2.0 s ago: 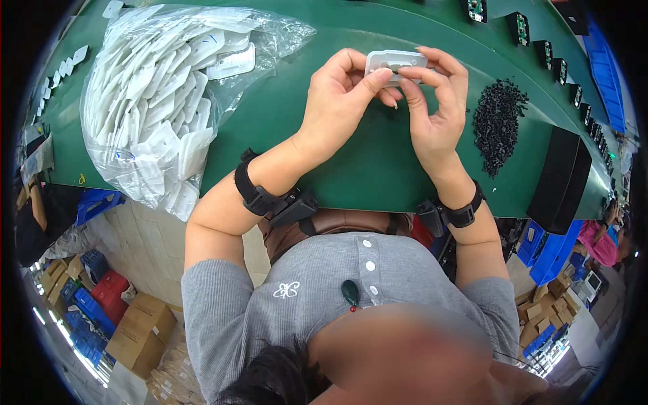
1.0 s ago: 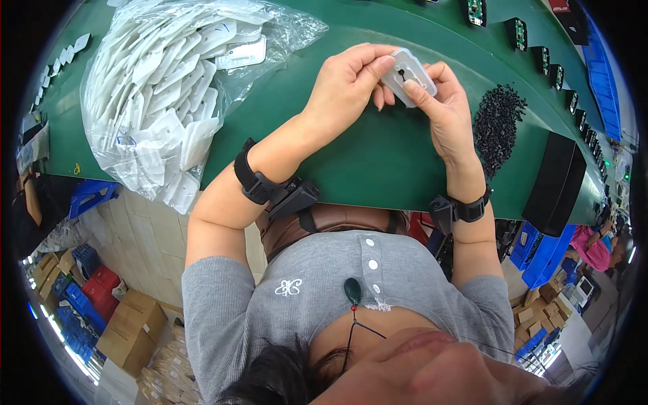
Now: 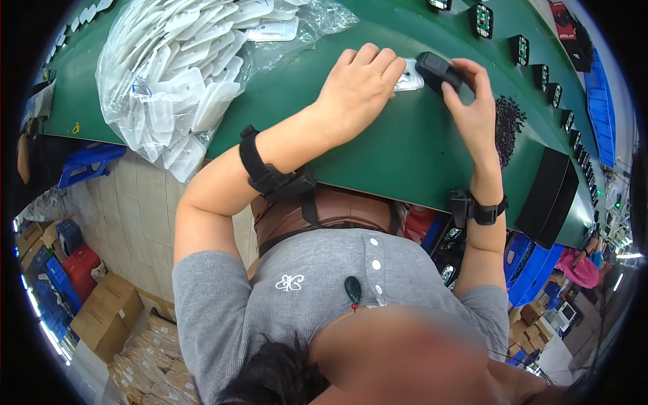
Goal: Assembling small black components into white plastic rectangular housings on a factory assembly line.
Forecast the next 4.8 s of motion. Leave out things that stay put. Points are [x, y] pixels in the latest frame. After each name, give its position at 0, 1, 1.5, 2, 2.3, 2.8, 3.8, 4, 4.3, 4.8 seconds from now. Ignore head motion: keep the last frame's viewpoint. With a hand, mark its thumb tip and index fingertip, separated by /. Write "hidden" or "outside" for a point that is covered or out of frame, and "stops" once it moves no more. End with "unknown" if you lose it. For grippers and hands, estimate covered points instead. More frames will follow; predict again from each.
white plastic cover: [405, 75] [415, 73] [420, 72] [528, 33] [512, 14] hidden hidden hidden hidden hidden
black housing with circuit board: [438, 72] [406, 87] [416, 58] hidden hidden hidden hidden hidden hidden hidden
white plastic cover: hidden hidden hidden [301, 24] [327, 59] [324, 66] [416, 77] [426, 80] [425, 75] [429, 73]
small black component: hidden hidden hidden hidden hidden hidden hidden [437, 86] [427, 78] [421, 77]
left hand: [387, 94]/[391, 62] [366, 94]/[399, 71] [397, 84]/[395, 64] [284, 55]/[298, 27] [314, 68]/[323, 48] [330, 74]/[327, 47] [411, 76]/[422, 67] [415, 77]/[425, 71] [413, 76]/[427, 68] [417, 78]/[416, 75]
right hand: [444, 81]/[454, 58] [415, 101]/[410, 75] [433, 70]/[442, 40] [529, 24]/[532, 18] [508, 4]/[506, 0] [528, 24]/[536, 24] [510, 109]/[510, 110] [446, 90]/[446, 90] [433, 83]/[432, 83] [424, 81]/[434, 88]

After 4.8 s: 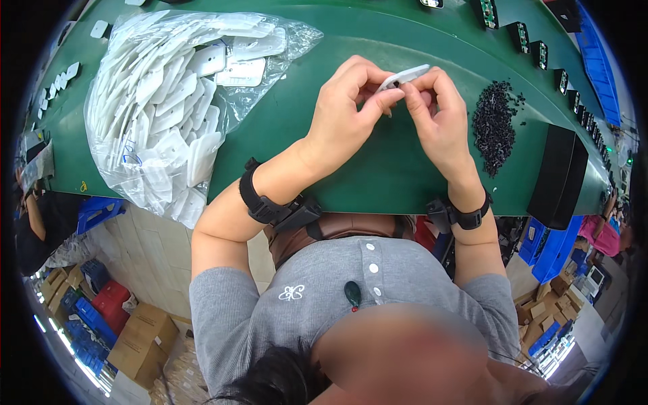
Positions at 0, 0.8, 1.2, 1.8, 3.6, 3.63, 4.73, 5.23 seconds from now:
white plastic cover: [403, 78] [401, 86] [371, 77] [398, 79] [407, 66] [408, 64] hidden [507, 1]
black housing with circuit board: hidden hidden hidden [385, 4] [379, 65] [380, 63] hidden hidden
small black component: [396, 84] [374, 74] [364, 70] hidden hidden hidden hidden hidden
left hand: [391, 88]/[389, 84] [390, 87]/[384, 88] [354, 54]/[353, 56] [379, 110]/[372, 72] [375, 88]/[369, 72] [375, 90]/[370, 78] [197, 75]/[193, 65] [238, 59]/[246, 63]
right hand: [400, 88]/[413, 93] [399, 95]/[415, 81] [384, 64]/[404, 51] [385, 6]/outside [404, 80]/[405, 43] [405, 78]/[406, 44] [519, 5]/[521, 2] [504, 101]/[503, 85]

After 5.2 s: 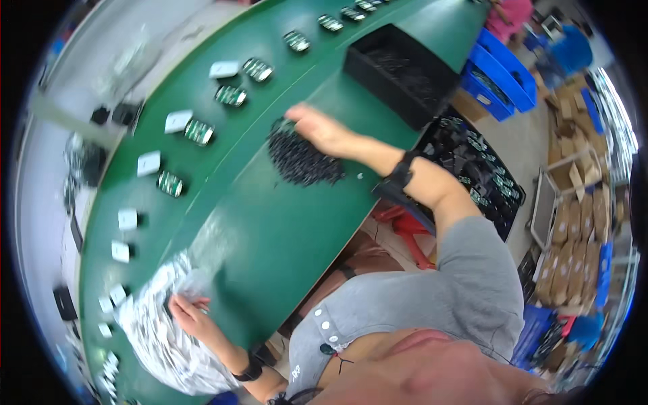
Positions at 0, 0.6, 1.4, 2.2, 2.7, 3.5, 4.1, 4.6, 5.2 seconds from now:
white plastic cover: [196, 283] [198, 262] [207, 245] [209, 248] [223, 253] [231, 235] [232, 232] [240, 231] [240, 247]
black housing with circuit board: [170, 183] [170, 183] [170, 183] [170, 183] [170, 183] [170, 183] [170, 183] [170, 183] [161, 201]
small black component: hidden hidden hidden hidden [212, 251] [229, 237] [231, 239] [233, 237] [236, 233]
left hand: [177, 294]/[184, 290] [190, 265]/[192, 261] [200, 250]/[196, 243] [209, 253]/[208, 250] [215, 254]/[216, 249] [228, 246]/[227, 239] [229, 245]/[233, 243] [231, 243]/[235, 238] [230, 240]/[214, 236]
right hand: [296, 126]/[287, 115] [297, 181]/[299, 170] [284, 161]/[286, 156] [205, 250]/[213, 250] [215, 251]/[219, 247] [232, 237]/[233, 232] [235, 240]/[239, 235] [237, 239]/[238, 225] [166, 201]/[161, 184]

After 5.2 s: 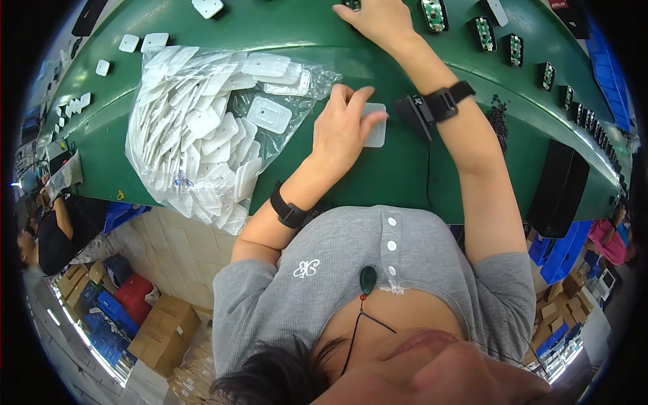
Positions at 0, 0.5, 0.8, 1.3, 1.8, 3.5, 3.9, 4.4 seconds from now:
white plastic cover: [373, 125] [394, 116] [387, 117] hidden hidden hidden [331, 3] [331, 3]
black housing with circuit board: [352, 4] [434, 101] [406, 117] [398, 119] [397, 118] hidden hidden hidden
white plastic cover: [269, 114] [269, 114] [269, 114] [269, 114] [269, 114] [396, 135] [396, 132] [385, 129]
left hand: [377, 113]/[369, 94] [368, 122]/[386, 100] [362, 115]/[388, 93] [358, 123]/[390, 106] [367, 128]/[390, 105] [382, 131]/[380, 122] [387, 131]/[390, 122] [370, 123]/[376, 117]
right hand: [348, 7]/outside [435, 112]/[442, 94] [414, 131]/[415, 109] [402, 133]/[397, 112] [399, 131]/[398, 110] [507, 103]/[511, 98] [496, 94]/[501, 95] [491, 102]/[494, 97]

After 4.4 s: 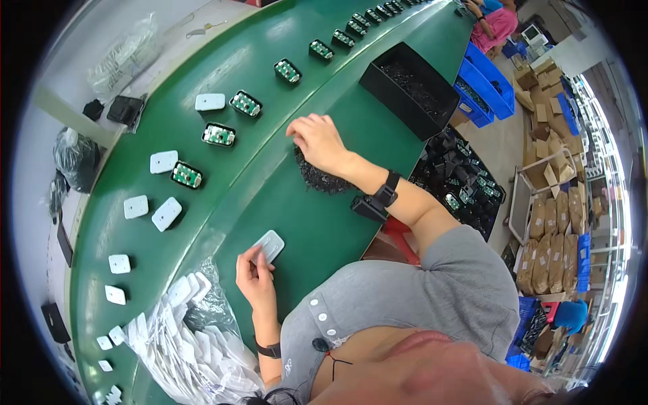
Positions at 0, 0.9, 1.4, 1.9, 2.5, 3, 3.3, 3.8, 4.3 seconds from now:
white plastic cover: [267, 247] [247, 247] [252, 243] [256, 236] [264, 241] [247, 252] [256, 254] [253, 232] [257, 242]
black housing with circuit board: [186, 175] [186, 175] [186, 175] [186, 175] [186, 175] [186, 175] [185, 186] [279, 198] [261, 225]
small black component: hidden hidden [260, 244] [260, 243] [250, 248] [243, 252] [246, 243] [252, 228] hidden
left hand: [260, 253]/[259, 245] [256, 254]/[254, 253] [260, 249]/[255, 245] [259, 247]/[260, 246] [260, 247]/[260, 245] [229, 252]/[229, 248] [254, 247]/[235, 244] [270, 246]/[241, 230] [251, 248]/[239, 227]
right hand: [295, 138]/[290, 134] [253, 247]/[250, 235] [267, 241]/[268, 239] [266, 241]/[268, 237] [269, 244]/[265, 228] [207, 203]/[204, 183] [184, 190]/[168, 163] [287, 203]/[275, 187] [276, 223]/[254, 219]

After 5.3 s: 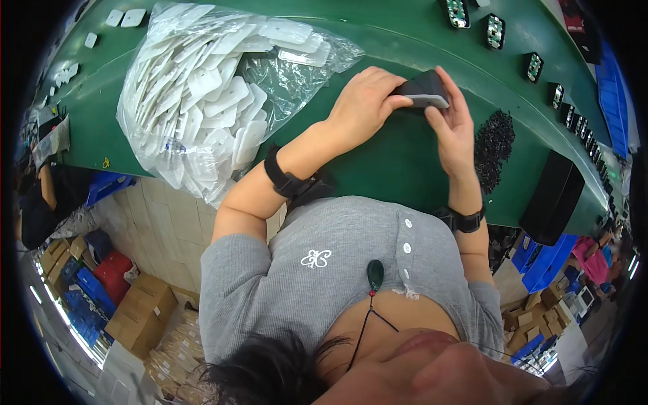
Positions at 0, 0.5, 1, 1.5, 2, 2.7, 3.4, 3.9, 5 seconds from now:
white plastic cover: [425, 101] [529, 44] [496, 15] [512, 19] [512, 19] [512, 19] [512, 19] hidden hidden
white plastic cover: hidden hidden [323, 75] [337, 71] [384, 103] [394, 115] [389, 117] [396, 105] [406, 102]
left hand: [405, 106]/[402, 81] [293, 76]/[284, 51] [323, 87]/[309, 61] [337, 77]/[326, 44] [371, 106]/[392, 86] [386, 112]/[395, 111] [393, 116]/[394, 114] [388, 101]/[391, 97] [398, 110]/[397, 108]
right hand: [427, 104]/[439, 69] [532, 42]/[540, 33] [506, 17]/[513, 13] [478, 121]/[493, 112] [484, 130]/[489, 132] [479, 125]/[488, 126] [401, 107]/[417, 103] [404, 110]/[406, 109] [402, 112]/[411, 117]

